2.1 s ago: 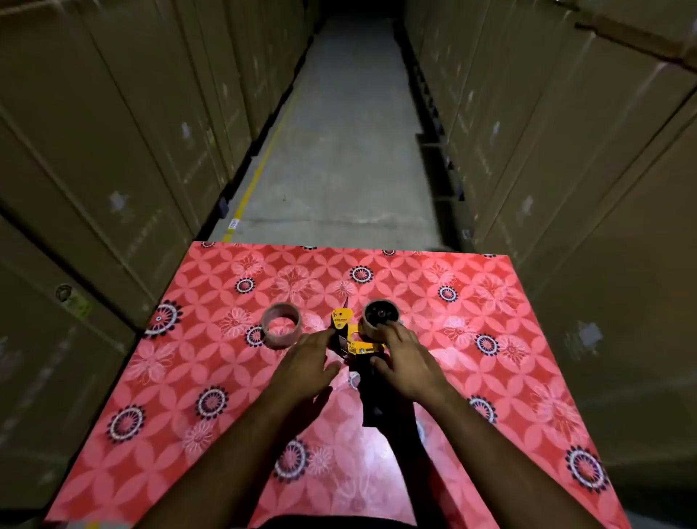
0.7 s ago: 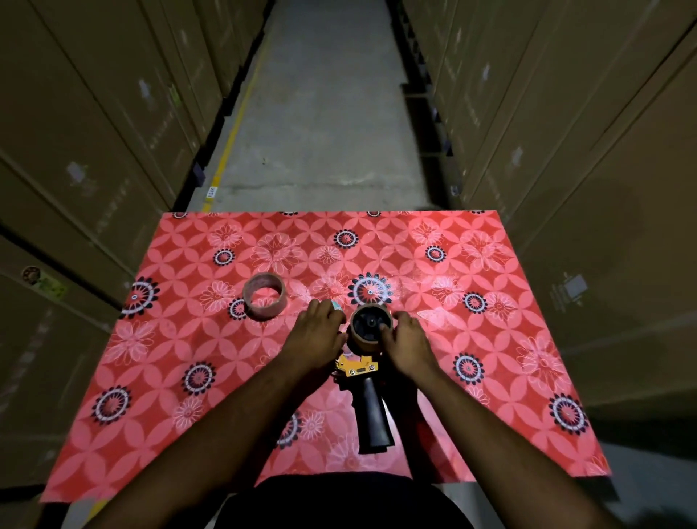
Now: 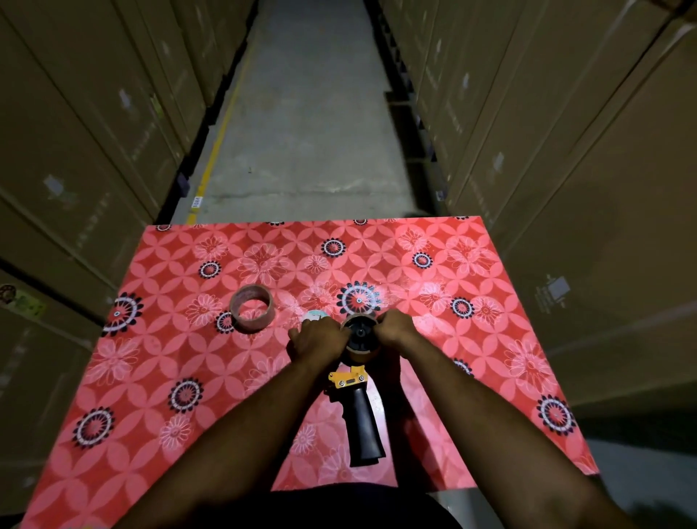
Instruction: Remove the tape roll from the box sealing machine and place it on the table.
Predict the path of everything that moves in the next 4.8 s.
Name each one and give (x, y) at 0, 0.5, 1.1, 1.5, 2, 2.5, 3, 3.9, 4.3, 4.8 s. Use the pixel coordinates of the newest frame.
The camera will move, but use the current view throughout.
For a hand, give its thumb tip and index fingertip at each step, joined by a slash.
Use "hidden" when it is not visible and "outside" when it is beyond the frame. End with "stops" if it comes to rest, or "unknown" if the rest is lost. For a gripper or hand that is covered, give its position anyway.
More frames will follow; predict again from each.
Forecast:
left hand: (346, 327)/(337, 341) (349, 327)/(336, 341) (349, 336)/(348, 334) (356, 341)/(347, 342) (343, 343)/(347, 342) (346, 344)/(337, 343) (344, 295)/(343, 347) (344, 292)/(351, 349) stops
right hand: (376, 330)/(377, 334) (373, 325)/(371, 320) (376, 333)/(374, 327) (390, 327)/(383, 326) (390, 325)/(384, 324) (347, 367)/(371, 323) (348, 360)/(372, 316) stops

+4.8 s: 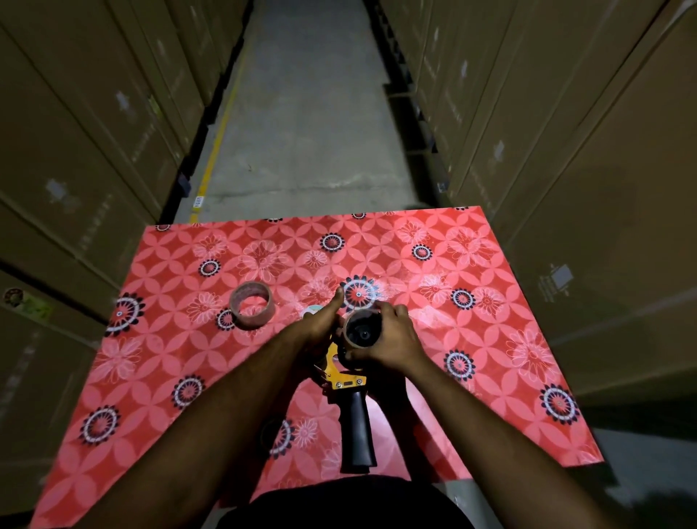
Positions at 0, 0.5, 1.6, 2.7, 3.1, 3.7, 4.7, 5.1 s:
yellow and black tape dispenser gun: (347, 380) (350, 380) (354, 380) (355, 377) (356, 375) (357, 376) (368, 363) (372, 363)
thin clear tape roll: (364, 330) (366, 330) (370, 330) (370, 328) (371, 324) (370, 321) (401, 295) (456, 298)
left hand: (345, 288)/(354, 339) (342, 289)/(350, 340) (345, 291)/(354, 346) (352, 291)/(352, 343) (344, 289)/(346, 335) (337, 289)/(350, 333) (339, 290)/(360, 304) (338, 298)/(351, 295)
right hand: (345, 353)/(375, 307) (345, 354)/(377, 313) (358, 352)/(376, 311) (357, 349)/(375, 303) (360, 345)/(379, 301) (353, 346)/(382, 305) (393, 320)/(406, 280) (445, 311)/(478, 284)

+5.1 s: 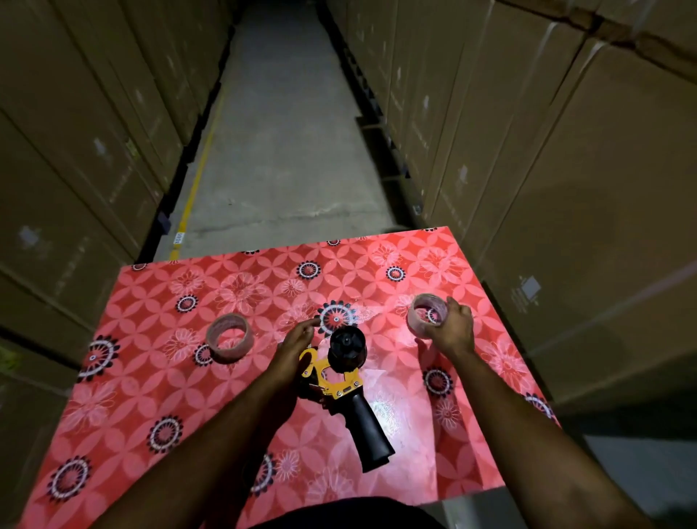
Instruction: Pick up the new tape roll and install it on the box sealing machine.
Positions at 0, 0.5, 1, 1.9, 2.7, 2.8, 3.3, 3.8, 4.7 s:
yellow and black tape dispenser gun: (344, 386) (329, 376) stops
whitish clear tape roll: (230, 337) (230, 337) (226, 337) (275, 349) (287, 360) (287, 370) (297, 366) (300, 365) (304, 366)
left hand: (312, 324)/(325, 321) (285, 372)/(287, 357) (235, 363)/(241, 347) (269, 355)/(273, 345) (279, 361)/(274, 348) (278, 358)/(278, 349) (287, 360)/(286, 340) (294, 370)/(292, 341) (291, 371)/(292, 344)
right hand: (419, 329)/(448, 301) (326, 407)/(328, 365) (326, 399)/(320, 348) (280, 359)/(279, 354) (293, 366)/(296, 333) (293, 364)/(287, 343) (295, 360)/(292, 335) (303, 354)/(296, 336) (306, 357)/(297, 338)

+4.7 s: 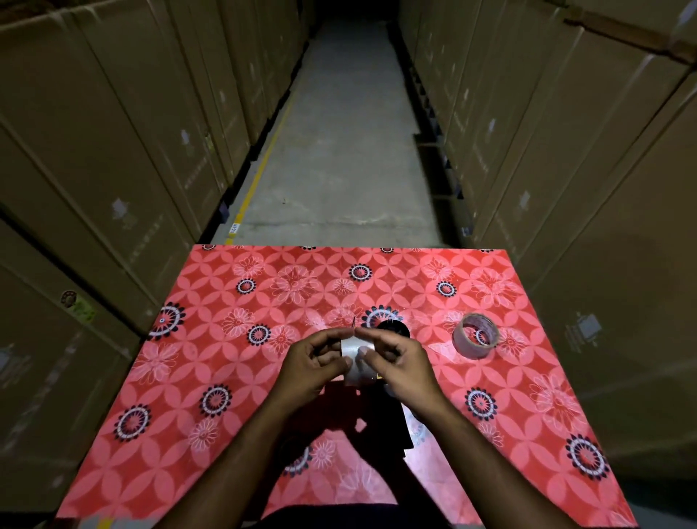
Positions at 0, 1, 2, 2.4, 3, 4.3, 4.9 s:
whitish clear tape roll: (358, 359) (367, 357) (364, 356) (362, 361) (365, 365) (395, 348) (397, 335)
left hand: (345, 361)/(349, 336) (361, 378)/(357, 340) (358, 349)/(357, 353) (352, 346)/(348, 354) (361, 354)/(359, 348) (353, 342)/(355, 341) (338, 338)/(344, 335)
right hand: (362, 350)/(356, 330) (366, 348)/(365, 346) (356, 369)/(369, 327) (357, 373)/(368, 330) (361, 370)/(368, 330) (388, 372)/(394, 322) (391, 355)/(389, 308)

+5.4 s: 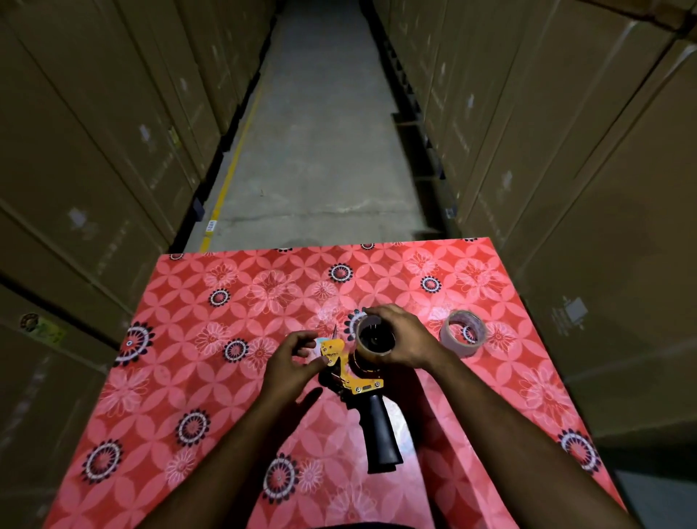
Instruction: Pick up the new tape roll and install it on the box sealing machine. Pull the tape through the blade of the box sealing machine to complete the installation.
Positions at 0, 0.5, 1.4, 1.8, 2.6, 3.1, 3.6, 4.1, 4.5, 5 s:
whitish clear tape roll: (375, 338) (372, 337) hidden hidden (376, 350) (376, 350) (376, 350) (373, 353) (387, 344) (381, 349)
left hand: (326, 356)/(320, 336) (345, 382)/(338, 338) (368, 358)/(363, 324) (369, 358)/(365, 326) (343, 398)/(341, 375) (345, 393)/(327, 412) (345, 379)/(342, 358) (349, 376)/(344, 385) (336, 388)/(335, 396) (317, 397)/(317, 405)
right hand: (364, 356)/(368, 313) (364, 355)/(367, 312) (371, 346)/(377, 312) (371, 350)/(377, 319) (355, 406)/(374, 390) (355, 408)/(378, 388) (357, 409)/(376, 387) (361, 408)/(372, 396) (375, 394)/(387, 388) (378, 404)/(389, 394)

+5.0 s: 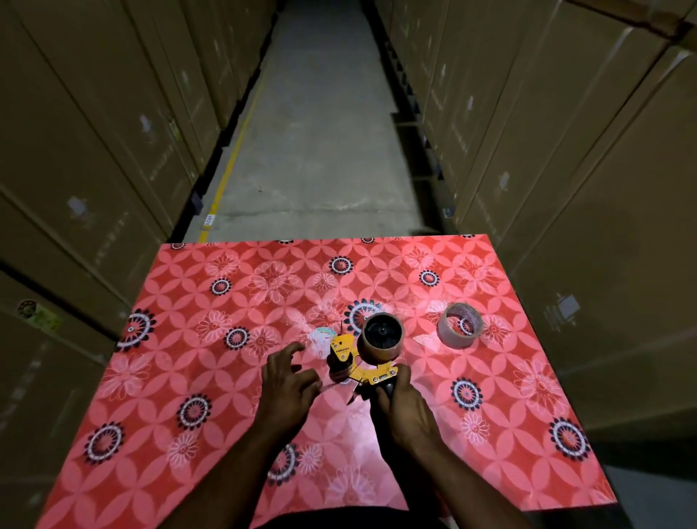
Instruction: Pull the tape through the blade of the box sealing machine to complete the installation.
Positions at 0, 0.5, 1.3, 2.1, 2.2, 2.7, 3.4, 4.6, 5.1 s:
yellow and black tape dispenser gun: (375, 374) (369, 376) (366, 378) (371, 379) (369, 376) (360, 368) (359, 378) (246, 368) (232, 382)
whitish clear tape roll: (381, 337) (378, 334) (382, 340) (380, 342) (380, 341) (363, 319) (348, 321) (236, 337) (213, 354)
left hand: (318, 383)/(317, 391) (306, 390)/(305, 396) (302, 391)/(300, 400) (288, 415)/(275, 387) (288, 413)/(274, 386) (283, 384)/(304, 398) (299, 399)/(301, 398) (153, 388)/(133, 386) (127, 394)/(91, 405)
right hand: (378, 389)/(389, 380) (366, 391)/(366, 354) (346, 371)/(360, 355) (387, 359)/(357, 402) (375, 360)/(357, 400) (360, 359)/(379, 392) (363, 357)/(383, 398) (253, 357)/(269, 372) (234, 368)/(260, 384)

